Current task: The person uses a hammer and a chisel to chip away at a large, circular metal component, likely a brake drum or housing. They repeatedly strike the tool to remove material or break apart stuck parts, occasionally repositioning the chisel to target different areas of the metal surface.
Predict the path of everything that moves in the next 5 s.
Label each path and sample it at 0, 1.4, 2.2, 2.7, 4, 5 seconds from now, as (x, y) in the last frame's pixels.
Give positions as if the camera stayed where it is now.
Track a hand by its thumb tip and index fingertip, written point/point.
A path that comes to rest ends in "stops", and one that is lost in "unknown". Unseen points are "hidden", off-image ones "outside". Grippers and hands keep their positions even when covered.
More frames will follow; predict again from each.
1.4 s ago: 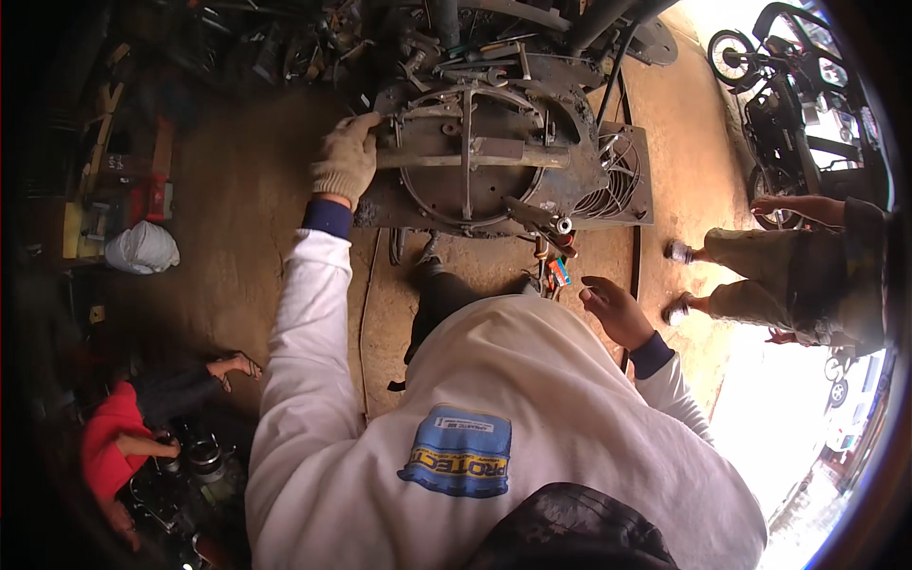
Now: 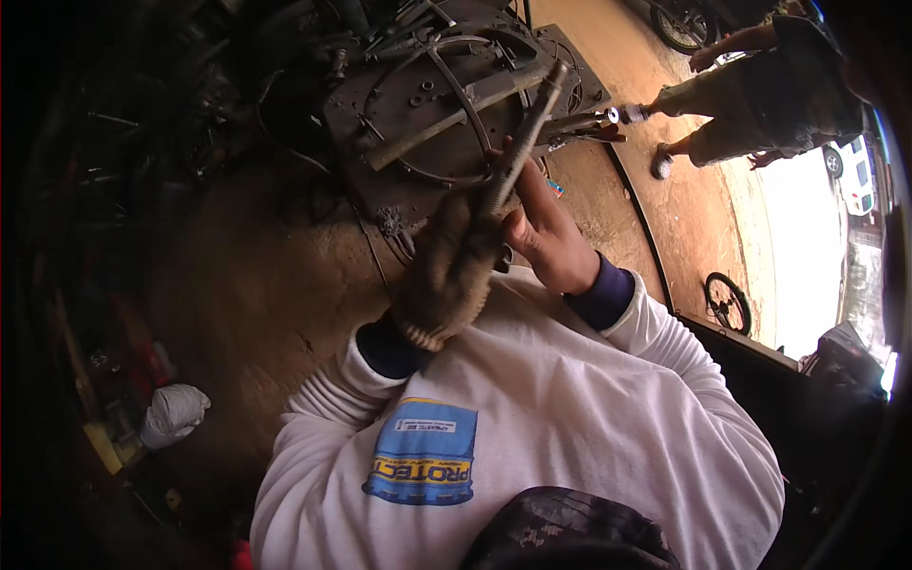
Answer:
plain silver locking pliers: (523, 142) (451, 224) (446, 205) stops
round metal jig plate with ring frame: (449, 111) (449, 111) (449, 111) (449, 111) (455, 118) (425, 103)
left hand: (489, 225)/(489, 200) (474, 215)/(494, 234) (485, 203)/(489, 227) (492, 223)/(506, 232) (382, 139)/(364, 112) (338, 222)/(311, 213)
right hand: (504, 221)/(503, 149) (465, 260)/(460, 249) (455, 243)/(445, 257) (454, 252)/(453, 274) (520, 370)/(520, 380) (588, 272)/(587, 277)

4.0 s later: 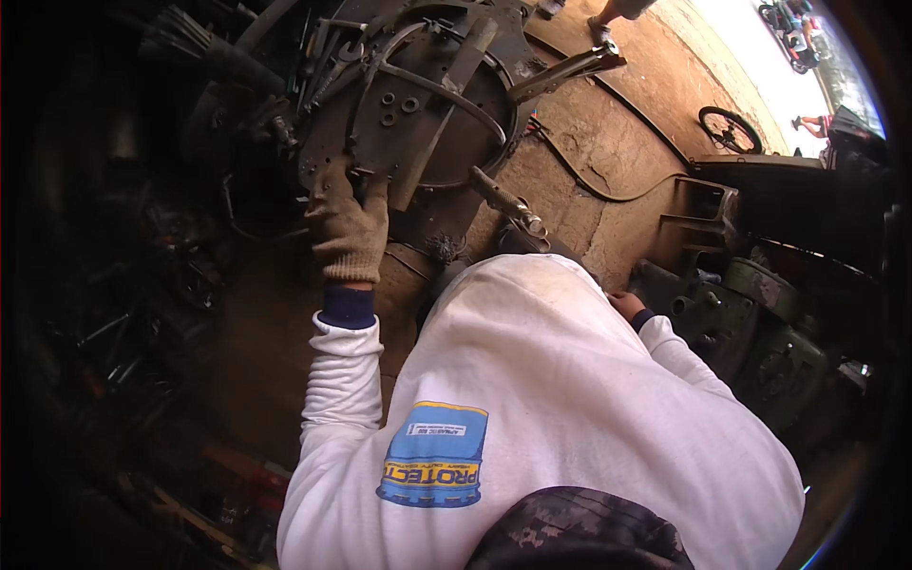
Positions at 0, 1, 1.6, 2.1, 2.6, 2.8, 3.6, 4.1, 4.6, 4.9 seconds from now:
metal ball-peen hammer: hidden hidden hidden hidden hidden hidden (535, 33) (531, 85) (516, 111) (517, 113)
round metal jig plate with ring frame: (428, 114) (383, 115) (408, 121) (425, 119) (425, 119) (425, 119) (424, 116) (397, 149) (408, 115) (407, 114)
left hand: (377, 177)/(341, 163) (384, 274)/(353, 283) (389, 218)/(363, 225) (398, 267)/(379, 274) (533, 309)/(518, 316) (546, 278)/(533, 285) (501, 127)/(459, 151) (481, 173)/(450, 174) (499, 133)/(445, 136) (498, 136)/(438, 142)
right hand: (602, 293)/(606, 301) (610, 175)/(611, 179) (566, 76)/(559, 79) (457, 10)/(448, 16) (328, 129)/(323, 123) (315, 140)/(307, 143) (580, 36)/(567, 47) (571, 87)/(574, 99) (548, 134)/(553, 150) (549, 140)/(555, 156)

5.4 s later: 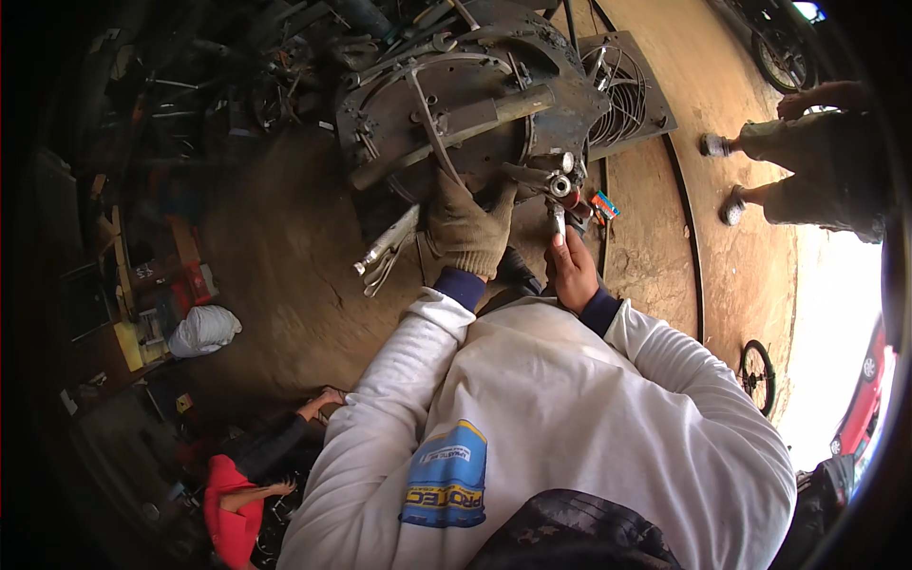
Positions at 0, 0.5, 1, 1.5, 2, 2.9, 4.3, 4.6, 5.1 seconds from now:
metal ball-peen hammer: (557, 207) (557, 198) (573, 199) (574, 201) (563, 194) (569, 195) (610, 133) (594, 156) (558, 181)
locking pliers with red lever: (544, 181) (544, 181) (544, 181) (544, 181) (544, 181) (544, 181) (544, 181) (545, 192) (565, 188)
round metal jig plate with ring frame: (453, 125) (450, 124) (442, 121) (433, 123) (430, 123) (432, 122) (455, 122) stops
left hand: (515, 185)/(453, 161) (515, 187)/(457, 167) (490, 198)/(442, 163) (491, 206)/(449, 182) (472, 213)/(481, 184) (482, 214)/(469, 197) (500, 220)/(448, 171) (565, 256)/(521, 175) (566, 219)/(549, 174)
right hand: (556, 234)/(551, 251) (553, 232)/(541, 248) (557, 237)/(545, 245) (562, 238)/(552, 237) (555, 233)/(550, 237) (555, 234)/(557, 242) (609, 179)/(606, 180) (604, 200)/(601, 199) (578, 230)/(583, 219)

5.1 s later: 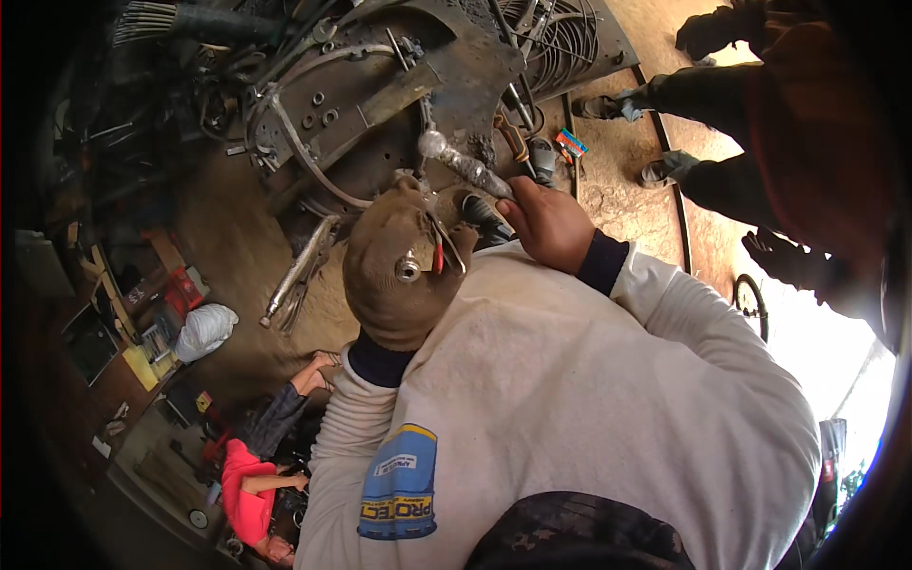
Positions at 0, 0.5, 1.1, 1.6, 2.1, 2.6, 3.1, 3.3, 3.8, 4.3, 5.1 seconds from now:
metal ball-peen hammer: (467, 167) (483, 173) (494, 104) (486, 163) (466, 169) outside (364, 28) stops
locking pliers with red lever: (418, 232) (414, 240) (419, 239) (419, 241) (427, 245) (430, 241) (439, 247) (458, 242) (445, 246) (470, 213) (451, 198)
left hand: (460, 231)/(421, 194) (449, 224)/(421, 202) (457, 217)/(419, 205) (461, 220)/(426, 206) (460, 223)/(437, 202) (469, 217)/(436, 208) (475, 219)/(448, 197) (485, 214)/(468, 186) (466, 225)/(439, 192) (439, 173)/(486, 174) (406, 169)/(444, 160)
right hand: (504, 210)/(512, 194) (501, 211)/(512, 197) (520, 157)/(529, 153) (518, 198)/(515, 199) (492, 213)/(495, 204) (473, 32)/(482, 21) (381, 38)/(395, 29) (488, 195)/(489, 202) (514, 237)/(503, 240) (553, 228)/(532, 212) (555, 212)/(543, 202)

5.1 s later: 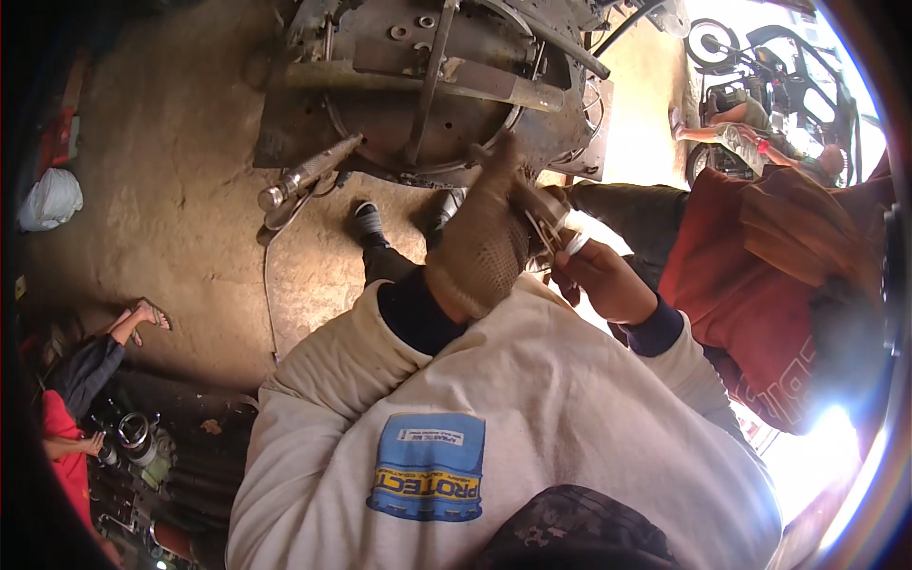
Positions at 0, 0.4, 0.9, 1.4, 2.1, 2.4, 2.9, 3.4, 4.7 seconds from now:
locking pliers with red lever: (530, 204) (555, 199) (545, 204) (534, 202) (534, 203) (531, 201) (534, 196) (536, 195) hidden
left hand: (508, 154)/(542, 172) (555, 151)/(573, 191) (547, 163)/(567, 187) (552, 175)/(565, 198) (543, 166)/(556, 196) (540, 168)/(558, 190) (548, 177)/(572, 206) (565, 214)/(569, 192) (548, 244)/(583, 214)
right hand: (558, 257)/(538, 245) (606, 195)/(553, 239) (577, 217)/(552, 241) (563, 253)/(552, 263) (561, 252)/(549, 265) (556, 264)/(545, 274) (553, 258)/(544, 267) (557, 272)/(563, 283) (548, 44)/(560, 36)

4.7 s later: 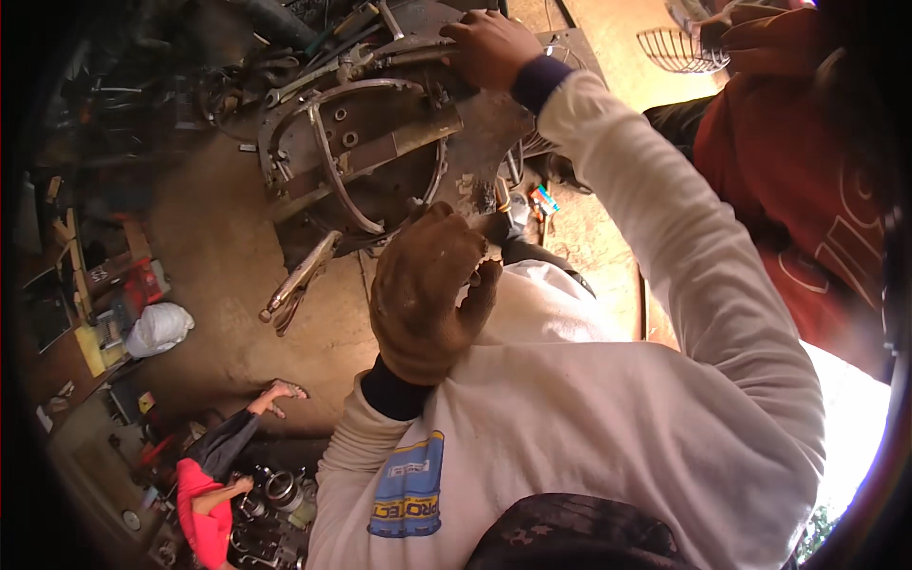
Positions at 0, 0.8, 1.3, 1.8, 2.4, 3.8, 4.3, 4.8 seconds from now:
metal ball-peen hammer: (413, 50) (514, 154) (479, 224) (450, 218) (454, 215) (464, 216) (453, 231) (491, 226)
left hand: (489, 263)/(472, 236) (473, 265)/(470, 239) (468, 263)/(458, 240) (468, 262)/(465, 237) (459, 259)/(460, 236) (461, 263)/(462, 239) (466, 262)/(468, 239) (470, 258)/(474, 237)
right hand: (449, 57)/(458, 39) (529, 221)/(532, 201) (491, 266)/(497, 258) (463, 262)/(474, 257) (467, 259)/(469, 251) (470, 264)/(469, 264) (464, 268)/(470, 267) (483, 270)/(474, 262)

